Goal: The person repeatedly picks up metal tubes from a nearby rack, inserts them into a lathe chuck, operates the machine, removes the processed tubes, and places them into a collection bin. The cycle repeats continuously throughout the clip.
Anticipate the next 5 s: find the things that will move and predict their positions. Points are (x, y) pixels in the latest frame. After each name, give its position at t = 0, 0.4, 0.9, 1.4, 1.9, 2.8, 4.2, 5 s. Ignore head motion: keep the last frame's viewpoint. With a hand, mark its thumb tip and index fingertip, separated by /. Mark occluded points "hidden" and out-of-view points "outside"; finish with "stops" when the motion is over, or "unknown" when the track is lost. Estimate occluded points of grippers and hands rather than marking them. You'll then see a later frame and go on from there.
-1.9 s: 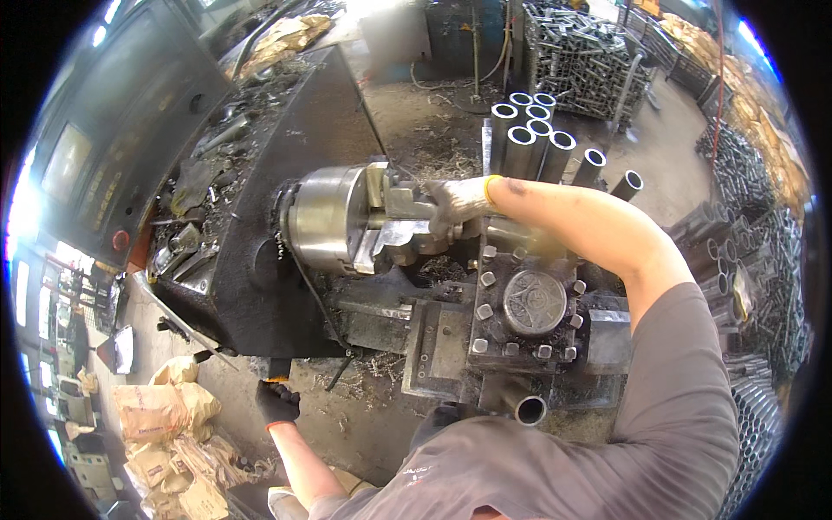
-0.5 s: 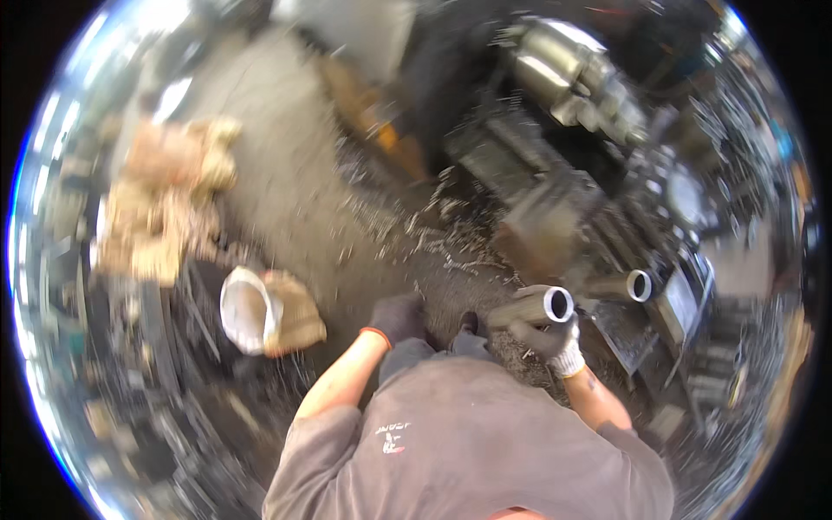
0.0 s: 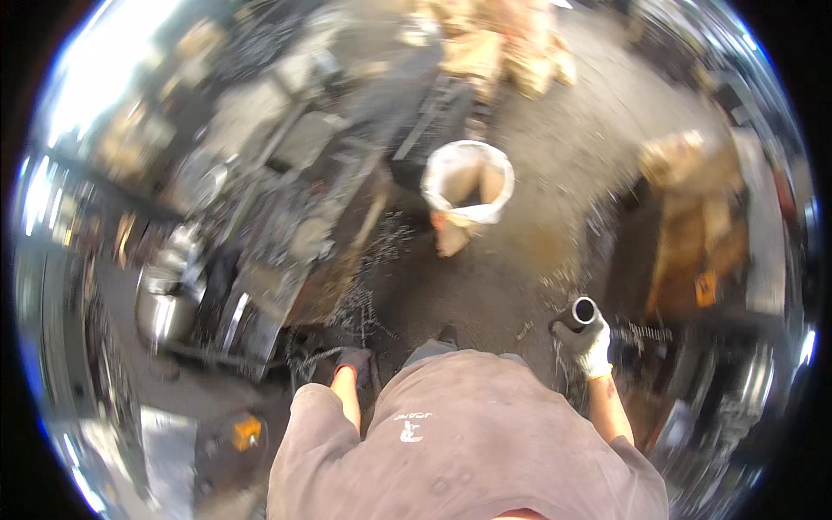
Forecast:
short steel tube: (580, 316) (322, 233) (282, 223) (282, 223) (282, 223) (282, 223) (282, 223) (207, 211)
short steel tube: hidden (191, 234) (191, 234) (191, 234) (191, 234) (205, 224) (415, 150) hidden
left hand: (370, 352)/(364, 355) (357, 399)/(353, 400) (278, 457)/(281, 465) (328, 368)/(329, 369) (300, 358)/(298, 361) (206, 231)/(185, 221) (162, 219)/(150, 216) (298, 441)/(300, 438)
right hand: (557, 328)/(569, 315) (335, 255)/(323, 230) (306, 192)/(295, 190) (202, 215)/(206, 211) (214, 216)/(219, 213) (226, 236)/(223, 232) (389, 142)/(385, 133) (222, 183)/(220, 179)

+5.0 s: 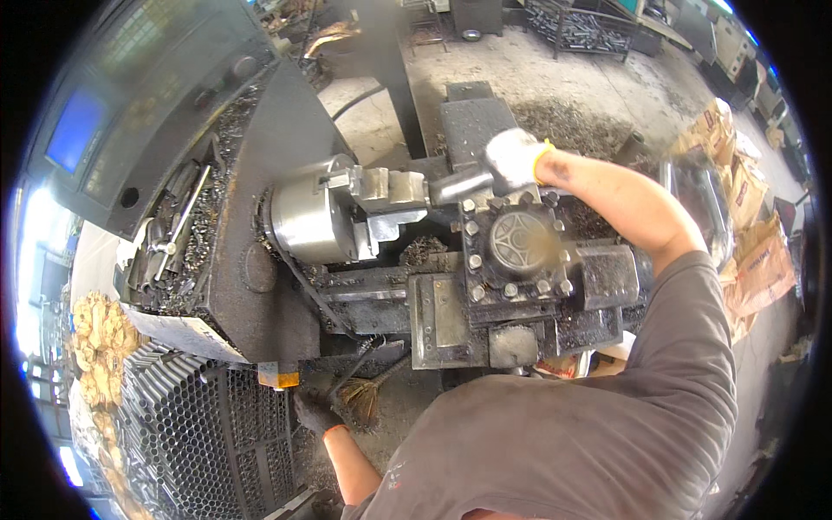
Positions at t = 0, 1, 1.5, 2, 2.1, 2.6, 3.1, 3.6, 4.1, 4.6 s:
short steel tube: (463, 185) (425, 191) (425, 191) (425, 191) hidden hidden hidden hidden hidden hidden
left hand: (304, 389)/(306, 384) (280, 391)/(279, 390) (229, 126)/(193, 104) (406, 408)/(399, 403) (419, 465)/(417, 464) outside outside outside (518, 484)/(527, 476) (535, 507)/(535, 500)
right hand: (502, 179)/(504, 170) (476, 175)/(466, 135) (548, 328)/(537, 305) (442, 411)/(429, 402) (425, 419)/(418, 413) (417, 384)/(419, 379) (334, 473)/(336, 470) outside outside outside

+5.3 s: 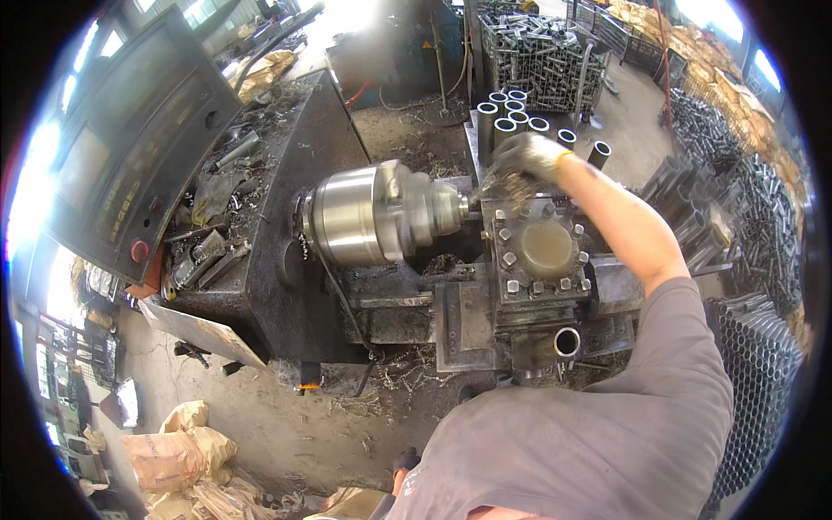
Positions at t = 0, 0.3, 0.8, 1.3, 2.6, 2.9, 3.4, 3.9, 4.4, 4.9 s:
short steel tube: (462, 205) (462, 205) (456, 202) (515, 203) hidden (530, 213) (518, 194) (641, 204) (555, 374) (484, 439)
short steel tube: (553, 346) (553, 346) (553, 346) (553, 346) (492, 205) (460, 210) stops
clump of metal shavings: (510, 190) (453, 128) hidden hidden hidden hidden hidden hidden hidden hidden
left hand: (423, 449)/(418, 447) (414, 426)/(412, 426) (423, 441)/(420, 439) (412, 441)/(410, 440) (346, 402)/(354, 403) (286, 408)/(304, 406) (291, 396)/(297, 396) (183, 206)/(151, 191) (531, 401)/(518, 354) (441, 510)/(433, 514)
right hand: (496, 167)/(488, 165) (455, 105)/(453, 90) (472, 225)/(480, 211) (543, 212)/(541, 206) (525, 211)/(523, 197) (482, 218)/(462, 196) (557, 205)/(557, 202) (634, 197)/(636, 199) (541, 397)/(539, 381) (481, 442)/(470, 425)

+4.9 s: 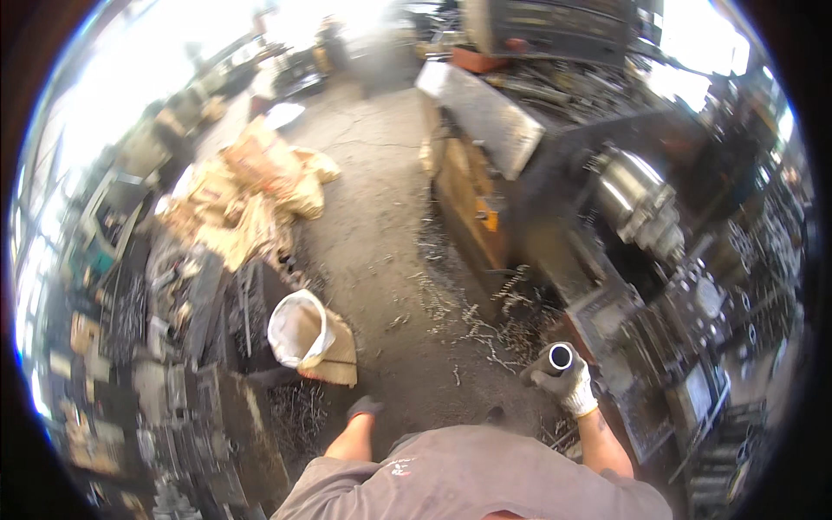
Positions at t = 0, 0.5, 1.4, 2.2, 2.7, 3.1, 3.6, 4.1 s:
short steel tube: (556, 363) (303, 417) (200, 446) stops
short steel tube: hidden hidden (167, 483) (167, 483) (167, 483) (171, 474) (119, 389) hidden
clump of metal shavings: hidden hidden (165, 475) (187, 477) hidden hidden hidden hidden
left hand: (384, 404)/(372, 400) (353, 497)/(351, 501) outside outside (413, 500)/(414, 503) (394, 504)/(398, 498) (406, 506)/(410, 507) (340, 517)/(345, 516)
right hand: (538, 372)/(546, 355) (318, 430)/(306, 408) (188, 423)/(184, 427) (165, 460)/(167, 462) (177, 471)/(182, 466) (183, 467)/(182, 463) (147, 384)/(145, 379) (211, 366)/(205, 364)

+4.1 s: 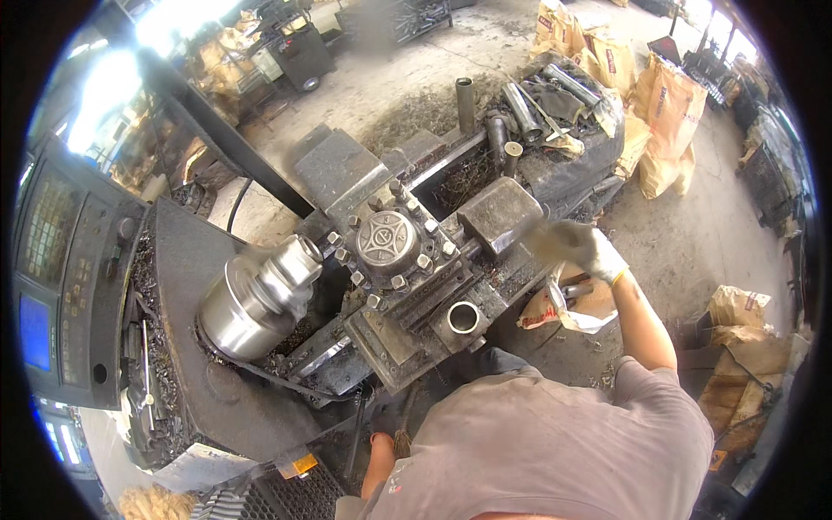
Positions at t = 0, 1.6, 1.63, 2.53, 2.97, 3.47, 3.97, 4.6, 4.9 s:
short steel tube: (458, 322) (293, 253) (292, 252) (306, 249) (306, 249) hidden hidden hidden hidden
left hand: (391, 403)/(392, 403) (306, 474)/(317, 474) (307, 473)/(316, 472) (141, 272)/(108, 266) (416, 432)/(415, 433) (607, 480)/(612, 478) (586, 456)/(588, 447) (713, 422)/(713, 406) (694, 415)/(707, 406)
right hand: (561, 254)/(551, 233) (309, 253)/(287, 235) (311, 253)/(286, 232) (467, 324)/(445, 318) (433, 406)/(424, 410) (434, 461)/(429, 460) (395, 483)/(394, 480) (458, 516)/(458, 512) outside/(445, 517)

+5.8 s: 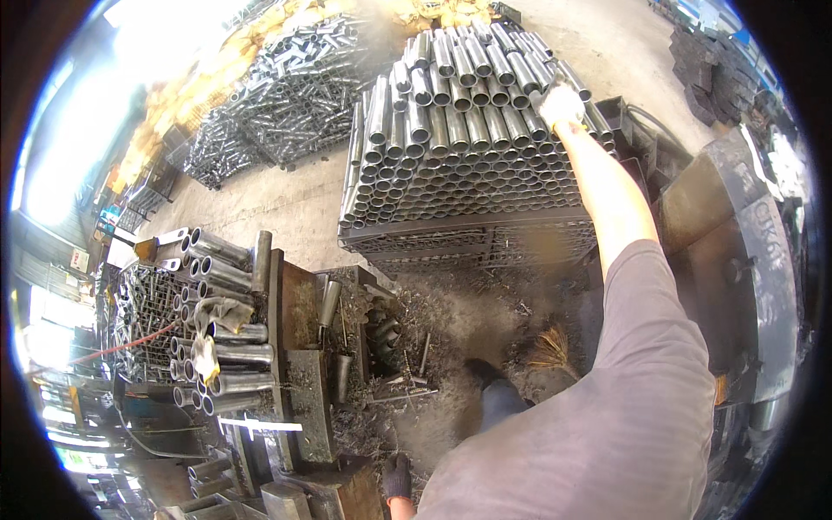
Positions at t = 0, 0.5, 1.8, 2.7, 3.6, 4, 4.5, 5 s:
short steel tube: outside outside outside outside outside (256, 494) outside outside
short steel tube: (551, 88) (543, 86) outside outside outside outside outside outside
left hand: (403, 457)/(402, 459) (416, 414)/(418, 413) outside outside outside outside outside outside
right hand: (532, 93)/(558, 78) (554, 105)/(558, 111) outside outside outside/(272, 519) (256, 478)/(255, 474) outside outside

